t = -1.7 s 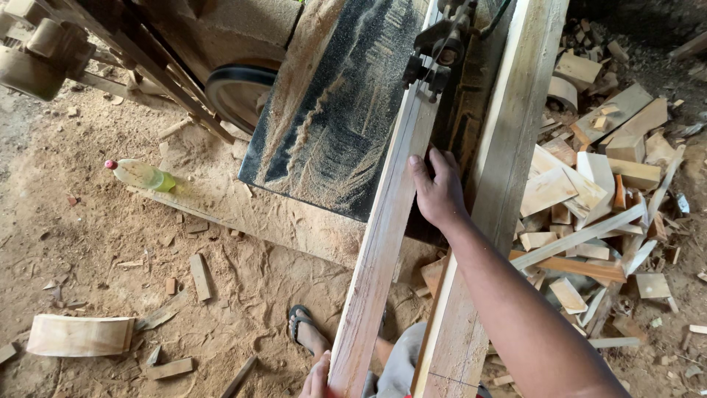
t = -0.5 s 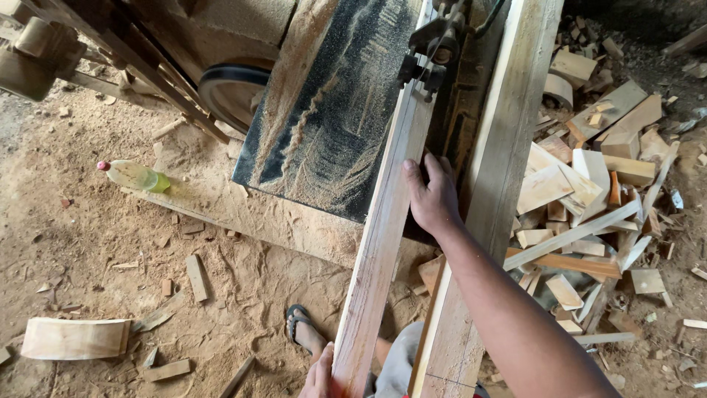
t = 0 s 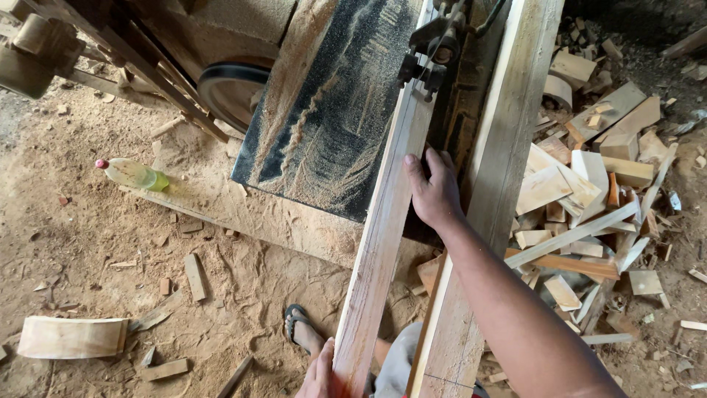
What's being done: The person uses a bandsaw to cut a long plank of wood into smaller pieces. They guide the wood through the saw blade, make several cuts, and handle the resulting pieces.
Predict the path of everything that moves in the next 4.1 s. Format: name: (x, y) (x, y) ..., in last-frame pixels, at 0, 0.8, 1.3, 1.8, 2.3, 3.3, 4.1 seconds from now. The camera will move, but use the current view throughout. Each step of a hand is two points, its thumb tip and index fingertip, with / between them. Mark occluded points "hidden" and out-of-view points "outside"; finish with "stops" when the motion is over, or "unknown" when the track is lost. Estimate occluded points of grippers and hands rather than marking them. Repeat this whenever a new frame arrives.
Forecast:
long pale wooden plank with pencil lines: (387, 216) (387, 213) (387, 211) (388, 209) (390, 207) (376, 223) (379, 232)
left hand: (335, 370)/(328, 340) (360, 384)/(330, 331) (363, 384)/(331, 325) (367, 385)/(331, 320) (369, 383)/(331, 317) (344, 373)/(327, 338) (334, 387)/(324, 353)
right hand: (409, 157)/(415, 152) (406, 173)/(411, 174) (408, 169)/(409, 167) (408, 162)/(412, 161) (412, 159)/(412, 154) (399, 170)/(417, 164) (400, 171)/(412, 163)

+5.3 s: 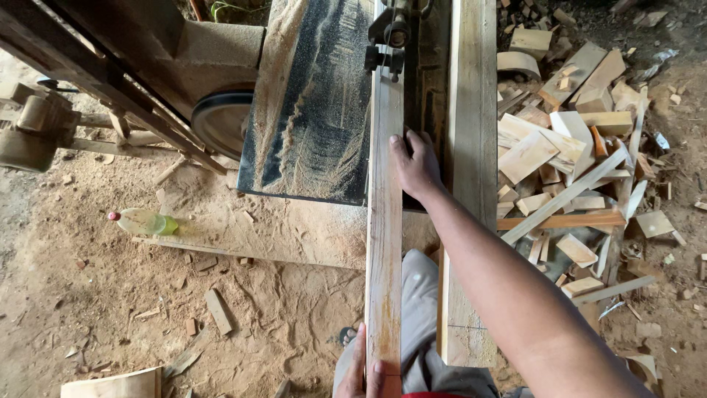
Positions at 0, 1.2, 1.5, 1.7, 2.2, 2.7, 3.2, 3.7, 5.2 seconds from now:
left hand: (376, 361)/(359, 327) (378, 353)/(360, 319) (375, 353)/(358, 318) (374, 357)/(357, 323) (373, 353)/(354, 321) (373, 352)/(355, 320) (374, 348)/(356, 315) (375, 346)/(357, 312) (376, 338)/(357, 303)
right hand: (395, 137)/(398, 144) (395, 131)/(399, 134) (396, 141)/(405, 137) (395, 146)/(406, 140) (395, 144)/(406, 137) (396, 140)/(401, 136) (397, 138)/(399, 139) (398, 136)/(401, 129) (395, 142)/(401, 139)

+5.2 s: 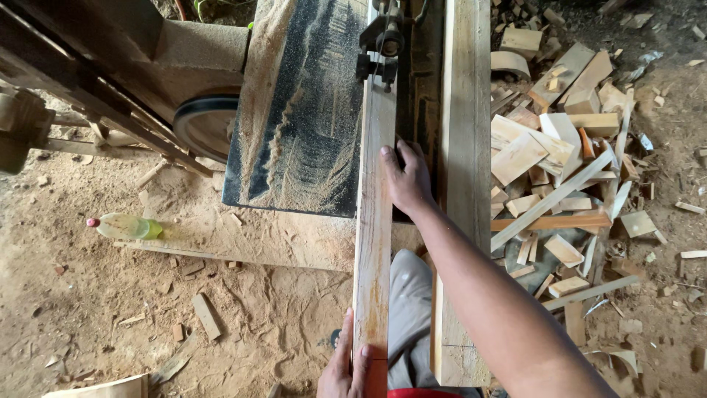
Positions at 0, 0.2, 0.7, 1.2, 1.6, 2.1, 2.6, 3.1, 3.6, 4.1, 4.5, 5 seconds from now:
long pale wooden plank with pencil lines: (376, 203) (377, 202) (377, 200) (379, 200) (376, 198) (377, 196) (377, 194) (378, 190) (379, 187) (379, 184) stops
left hand: (365, 348)/(346, 313) (366, 347)/(348, 311) (367, 343)/(349, 308) (369, 340)/(350, 305) (367, 338)/(349, 302) (367, 336)/(349, 300) (368, 329)/(350, 294) (369, 325)/(350, 290) (370, 319)/(351, 286) (371, 314)/(352, 280) (370, 312)/(351, 278) (371, 307)/(352, 275)
right hand: (384, 148)/(391, 145) (387, 147)/(392, 141) (387, 143)/(387, 143) (388, 141)/(388, 133) (384, 158)/(393, 152) (385, 157)/(388, 147) (384, 153)/(388, 142) (386, 149)/(392, 144) (386, 145)/(395, 141) (387, 142)/(389, 141) (385, 164)/(389, 156) (385, 160)/(389, 162)

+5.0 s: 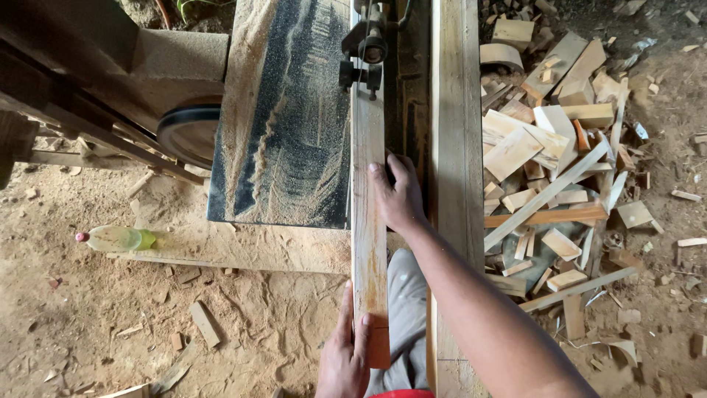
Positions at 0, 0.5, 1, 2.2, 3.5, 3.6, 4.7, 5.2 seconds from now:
long pale wooden plank with pencil lines: (367, 186) (367, 184) (367, 180) (368, 173) (367, 168) (367, 168) (367, 162) (367, 159)
left hand: (365, 317)/(345, 284) (365, 313)/(345, 280) (365, 308)/(344, 275) (368, 296)/(346, 266) (368, 286)/(346, 255) (369, 284)/(346, 254) (370, 273)/(347, 243) (370, 268)/(346, 239)
right hand: (374, 165)/(378, 166) (373, 161)/(376, 151) (374, 156)/(378, 153) (374, 146)/(378, 142) (373, 167)/(379, 154) (374, 165)/(379, 156) (375, 153)/(383, 145) (375, 149)/(389, 141)

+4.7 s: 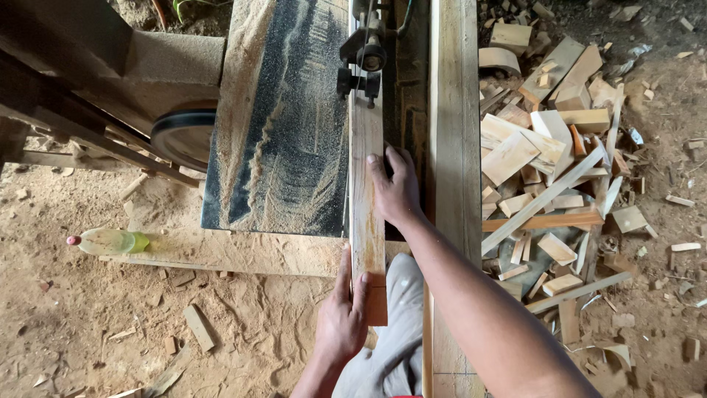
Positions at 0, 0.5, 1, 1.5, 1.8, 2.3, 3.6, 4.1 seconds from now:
long pale wooden plank with pencil lines: (363, 165) (363, 162) (364, 159) (367, 160) (367, 158) (366, 153) (367, 149) (367, 146)
left hand: (366, 277)/(342, 246) (366, 271)/(342, 242) (365, 266)/(342, 236) (366, 262)/(343, 233) (365, 261)/(342, 231) (366, 255)/(341, 225) (380, 301)/(346, 243) (378, 294)/(347, 236)
right hand: (371, 155)/(379, 147) (372, 152)/(385, 143) (370, 163)/(384, 152) (371, 172)/(387, 161) (371, 172)/(386, 162) (372, 166)/(387, 155) (372, 159)/(387, 148) (373, 155)/(390, 145)

